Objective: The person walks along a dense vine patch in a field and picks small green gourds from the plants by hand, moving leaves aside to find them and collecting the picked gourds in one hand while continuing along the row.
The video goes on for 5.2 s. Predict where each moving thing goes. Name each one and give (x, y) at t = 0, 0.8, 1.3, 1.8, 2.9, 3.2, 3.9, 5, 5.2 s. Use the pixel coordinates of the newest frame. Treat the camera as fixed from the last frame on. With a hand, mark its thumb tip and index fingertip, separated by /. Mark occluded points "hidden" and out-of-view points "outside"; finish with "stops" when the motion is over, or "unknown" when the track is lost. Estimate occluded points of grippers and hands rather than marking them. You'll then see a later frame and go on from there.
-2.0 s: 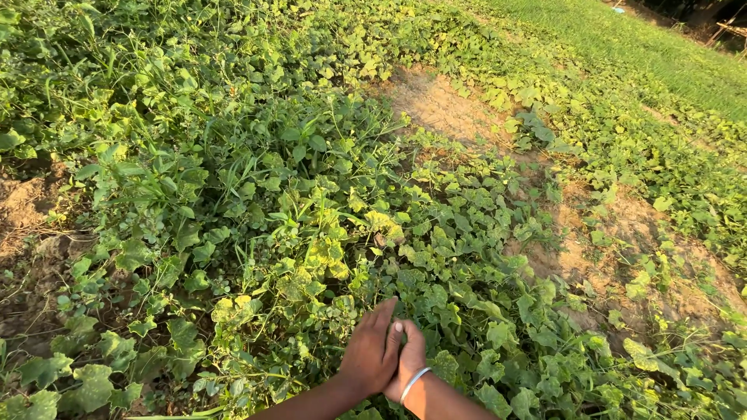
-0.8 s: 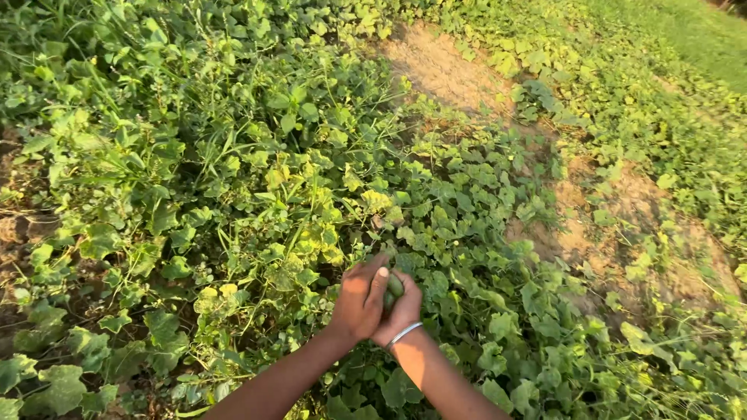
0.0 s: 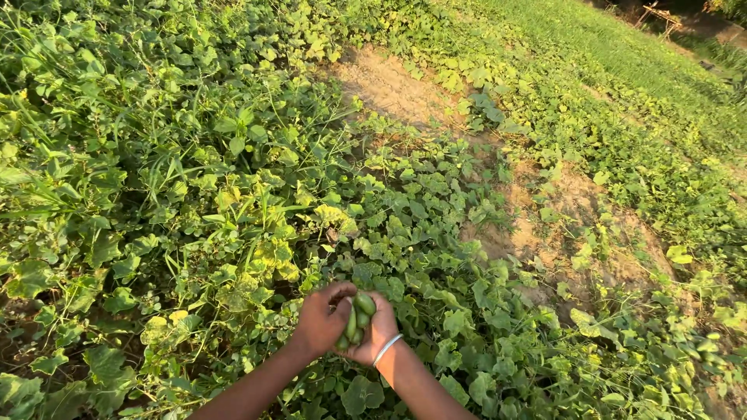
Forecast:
bunch of small green gourds: (356, 318) (372, 318) (373, 320) (380, 326) (736, 401) hidden hidden hidden hidden
left hand: (345, 299)/(354, 290) (361, 319)/(361, 301) (364, 319)/(365, 304) (372, 321)/(373, 304) (377, 342)/(373, 310) (298, 345)/(304, 312) (309, 339)/(299, 297) (310, 386)/(336, 351) (312, 372)/(320, 344)
right hand: (365, 292)/(340, 297) (374, 299)/(349, 305) (375, 303)/(353, 307) (383, 307)/(360, 307) outside/(744, 418) (624, 364)/(590, 353) (335, 292)/(332, 282) outside/(343, 419) (346, 384)/(341, 376)

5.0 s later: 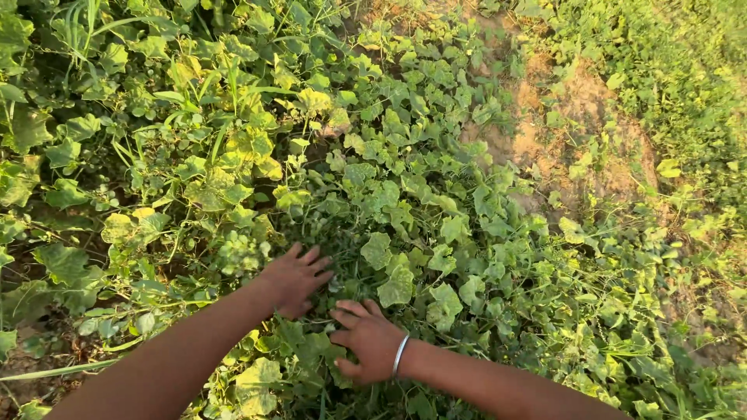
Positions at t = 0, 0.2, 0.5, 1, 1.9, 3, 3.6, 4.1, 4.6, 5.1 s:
small green gourd: hidden hidden hidden hidden hidden (301, 216) (316, 219) (326, 219) (338, 219) (352, 219)
left hand: (304, 308)/(329, 271) (305, 294)/(310, 264) (298, 297)/(303, 265) (295, 201)/(291, 185) (280, 246)/(283, 229) (279, 242)/(287, 219) (279, 240)/(287, 216) (279, 238)/(290, 214) (285, 234)/(292, 213) (328, 204)/(322, 190)
right hand: (348, 373)/(341, 340) (348, 314)/(341, 305) (345, 208)/(342, 198) (281, 295)/(290, 268) (324, 214)/(313, 201) (301, 199)/(300, 208) (304, 197)/(304, 206) (303, 199)/(303, 208) (314, 201)/(307, 210) (347, 192)/(331, 194)

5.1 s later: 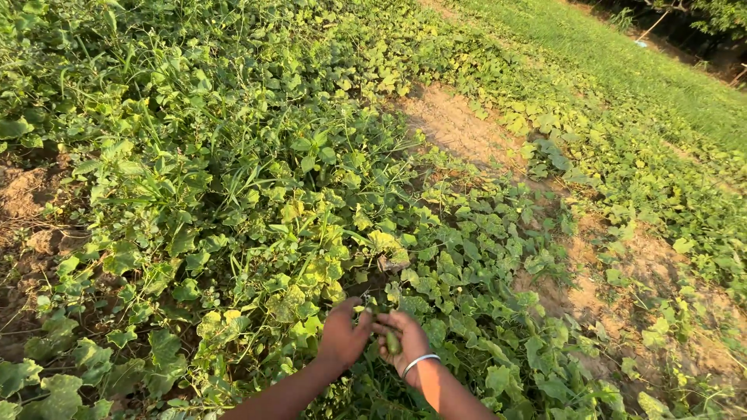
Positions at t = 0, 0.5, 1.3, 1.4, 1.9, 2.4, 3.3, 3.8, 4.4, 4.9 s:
left hand: (371, 321)/(368, 309) (401, 342)/(390, 330) (416, 388)/(418, 358) outside/(430, 391) outside outside outside (315, 367)/(326, 347) (321, 398)/(325, 362) (335, 411)/(338, 371)
right hand: (390, 314)/(376, 316) (428, 322)/(392, 329) (423, 386)/(416, 397) (430, 406)/(421, 396) outside outside (492, 391)/(501, 393) (435, 412)/(443, 383) (444, 410)/(452, 396) outside/(361, 386)

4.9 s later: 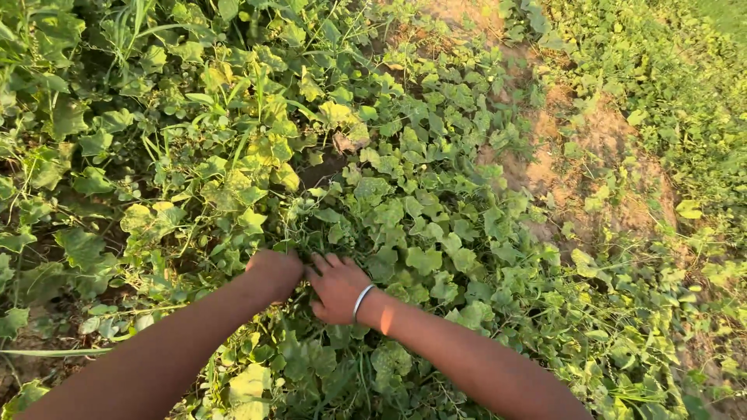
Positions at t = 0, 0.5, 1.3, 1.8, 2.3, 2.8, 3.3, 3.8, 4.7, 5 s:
left hand: (285, 285)/(285, 248) (230, 273)/(240, 233) (142, 278)/(167, 219) (116, 298)/(128, 287) outside outside outside outside outside outside
right hand: (317, 302)/(312, 263) (329, 311)/(314, 275) (247, 305)/(244, 277) (258, 307)/(255, 280) (257, 310)/(236, 270) (229, 324)/(222, 284) outside/(149, 415) (291, 398)/(294, 397) outside outside

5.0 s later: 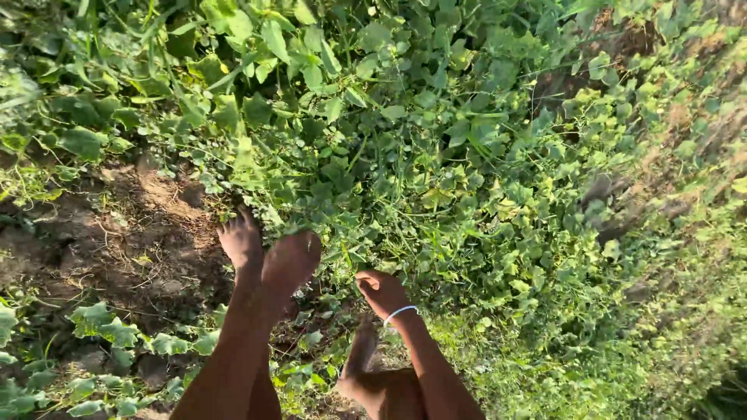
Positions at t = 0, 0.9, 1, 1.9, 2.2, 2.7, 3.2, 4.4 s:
left hand: (317, 239)/(313, 240) (240, 223)/(231, 207) (231, 227)/(226, 216) (299, 217)/(311, 202) (295, 218)/(296, 217) (353, 126)/(334, 90) (303, 202)/(326, 175) (342, 208)/(362, 193)
right hand: (361, 282)/(361, 278) (379, 197)/(357, 162) (383, 211)/(360, 179) (343, 241)/(335, 233) (354, 175)/(368, 144) (315, 231)/(323, 191) (397, 181)/(404, 163) (389, 166)/(384, 167)

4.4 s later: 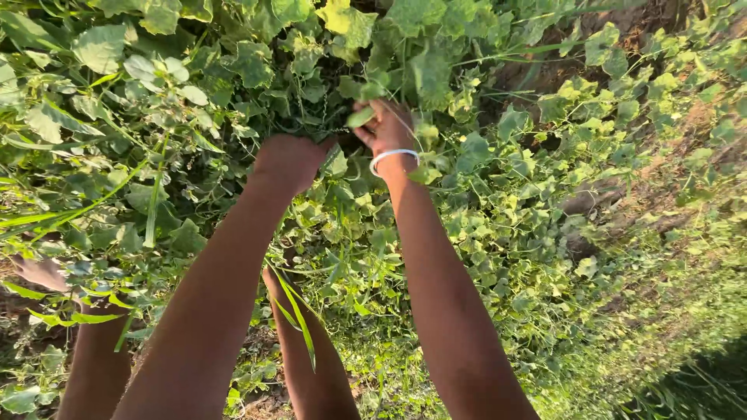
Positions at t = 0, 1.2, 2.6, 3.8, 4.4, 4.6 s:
left hand: (305, 159)/(334, 136) (228, 144)/(189, 93) (240, 145)/(194, 78) (151, 199)/(149, 192) (234, 188)/(229, 166) (269, 154)/(289, 101)
right hand: (373, 97)/(366, 97) (418, 151)/(412, 140) (237, 109)/(232, 76) (279, 179)/(271, 126) (287, 148)/(295, 142) (299, 122)/(303, 120)

